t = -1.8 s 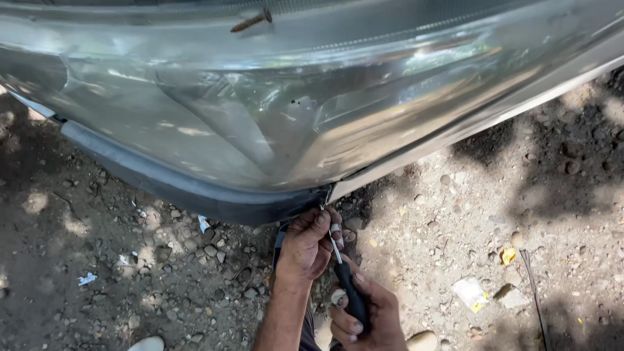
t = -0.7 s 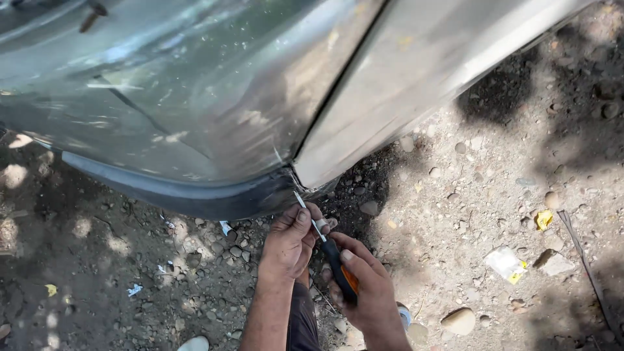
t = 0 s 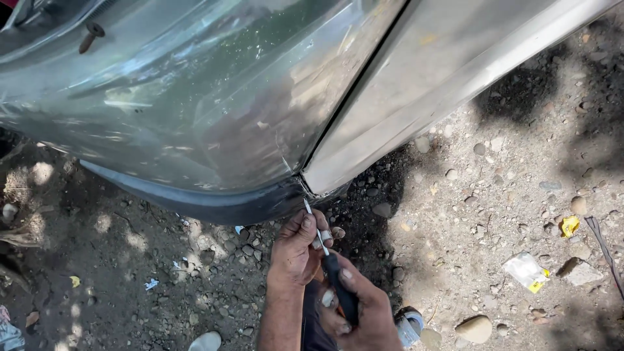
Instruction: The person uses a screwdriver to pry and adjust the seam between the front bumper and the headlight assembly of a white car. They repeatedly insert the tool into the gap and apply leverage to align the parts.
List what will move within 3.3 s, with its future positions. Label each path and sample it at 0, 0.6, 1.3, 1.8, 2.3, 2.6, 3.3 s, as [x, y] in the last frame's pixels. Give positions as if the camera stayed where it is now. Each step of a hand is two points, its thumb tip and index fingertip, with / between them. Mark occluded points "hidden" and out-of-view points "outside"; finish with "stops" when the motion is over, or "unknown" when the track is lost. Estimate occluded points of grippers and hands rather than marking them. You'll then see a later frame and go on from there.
black and orange screwdriver: [330, 259] [334, 248] [325, 253] [334, 256] [329, 262] [335, 263] [402, 342]
left hand: [309, 217]/[319, 218] [312, 210]/[323, 217] [311, 211]/[319, 216] [315, 210]/[320, 216] [316, 212]/[320, 213] [317, 215]/[324, 218] [283, 199]/[299, 224]
right hand: [346, 272]/[322, 253] [338, 268]/[340, 240] [328, 275]/[333, 246] [359, 264]/[333, 242] [335, 287]/[339, 262] [357, 280]/[342, 261] [397, 337]/[409, 343]

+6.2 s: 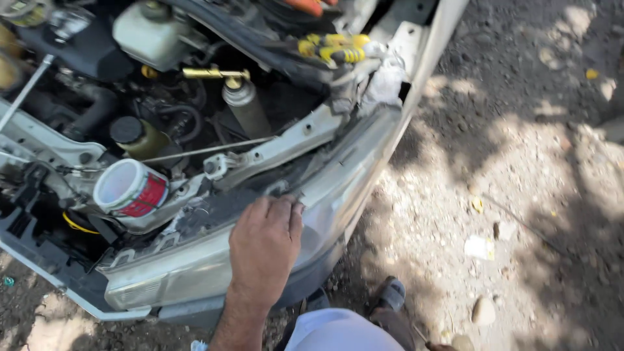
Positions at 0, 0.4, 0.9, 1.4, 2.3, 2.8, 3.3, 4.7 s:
black and orange screwdriver: hidden [434, 332] [425, 296] [391, 303] [371, 283] [370, 281] [369, 276] [368, 275]
rusty screw: hidden hidden hidden hidden [323, 272] [323, 263] stops
left hand: [299, 209]/[290, 203] [299, 202]/[291, 203] [346, 296]/[343, 289] [331, 276]/[335, 275] [323, 264]/[330, 262] [326, 258]/[332, 254] [325, 255]/[330, 251] [324, 255]/[327, 252]
right hand: [424, 349]/[420, 340] [437, 336]/[438, 343] [437, 302]/[430, 297] [408, 315]/[397, 299] [386, 294]/[376, 279] [382, 293]/[375, 276] [381, 288]/[375, 272] [377, 285]/[370, 271]

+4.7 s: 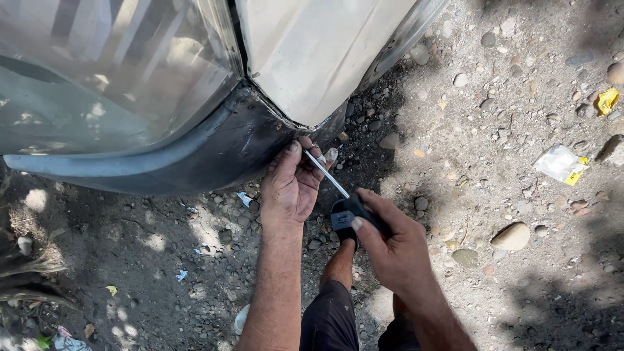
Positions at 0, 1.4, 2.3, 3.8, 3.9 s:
black and orange screwdriver: [352, 201] [346, 213] [343, 216] [344, 211] [343, 211]
left hand: [294, 146]/[302, 143] [297, 150]/[301, 147] [299, 156]/[307, 151] [303, 160]/[306, 155] [303, 160]/[305, 155]
right hand: [357, 223]/[359, 195] [361, 225]/[349, 208] [358, 220]/[340, 223] [347, 232]/[352, 203] [348, 231]/[351, 204]

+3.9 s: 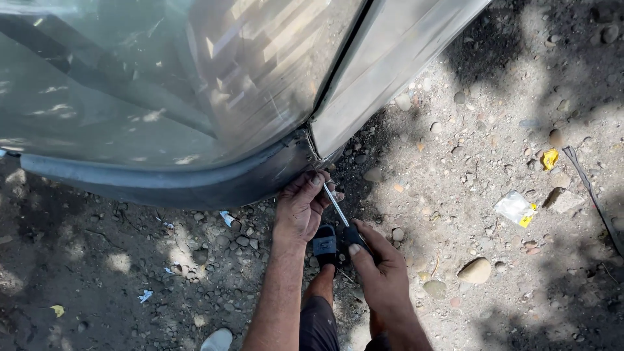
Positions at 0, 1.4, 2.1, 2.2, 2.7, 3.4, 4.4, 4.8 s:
right hand: [355, 248]/[357, 224] [362, 240]/[355, 233] [358, 242]/[358, 229] [358, 242]/[353, 233] [372, 233]/[353, 236] [362, 238]/[348, 221] [369, 242]/[347, 228] [346, 249]/[349, 221]

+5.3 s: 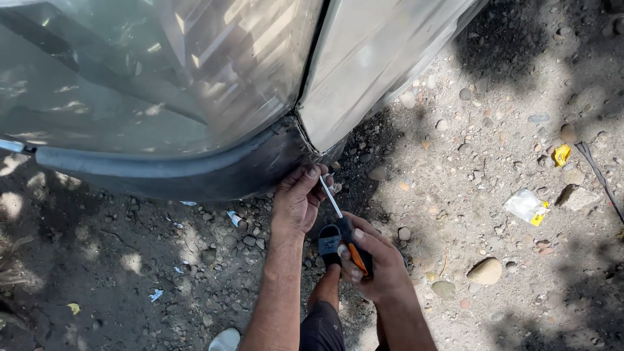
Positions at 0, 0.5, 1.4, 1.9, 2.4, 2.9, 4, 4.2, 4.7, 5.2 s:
left hand: [312, 172]/[317, 168] [311, 173]/[314, 169] [323, 181]/[328, 176] [320, 180]/[326, 174] [319, 179]/[323, 176] [315, 180]/[320, 180] [315, 175]/[324, 182] [313, 176]/[322, 183] [323, 175]/[333, 181] [322, 177]/[330, 183]
right hand: [351, 238]/[340, 216] [348, 234]/[343, 215] [357, 227]/[337, 217] [346, 237]/[343, 224] [339, 240]/[347, 219] [340, 248]/[345, 219] [354, 231]/[332, 220] [329, 243]/[340, 215] [363, 227]/[334, 221] [352, 229]/[343, 213]

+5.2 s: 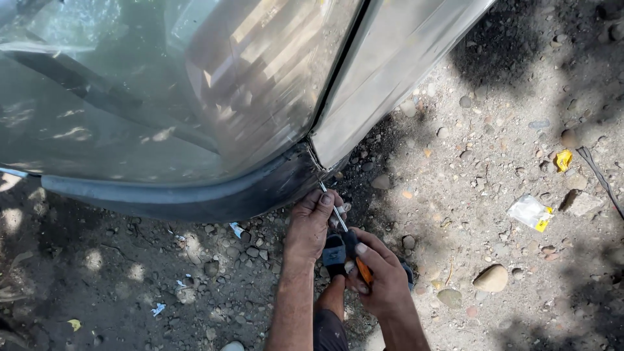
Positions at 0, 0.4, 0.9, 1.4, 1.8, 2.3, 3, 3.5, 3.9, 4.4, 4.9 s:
rusty screw: [321, 182] [317, 180] [317, 183] [318, 184] [316, 187] [314, 185] [312, 185] [311, 186] [309, 187] hidden hidden
left hand: [329, 191]/[337, 197] [323, 188]/[332, 194] [322, 190]/[330, 195] [322, 185]/[331, 195] [321, 187]/[330, 195] [317, 191]/[325, 192] [317, 191]/[326, 194] [312, 188]/[320, 192] [313, 190]/[320, 194] [315, 186]/[324, 191] [322, 187]/[330, 193]
right hand: [360, 244]/[351, 227] [350, 248]/[354, 224] [348, 253]/[353, 227] [359, 250]/[350, 231] [361, 248]/[343, 237] [341, 248]/[344, 224] [344, 253]/[352, 225] [352, 234]/[342, 233] [345, 249]/[343, 226] [347, 256]/[350, 229] [361, 249]/[338, 241]

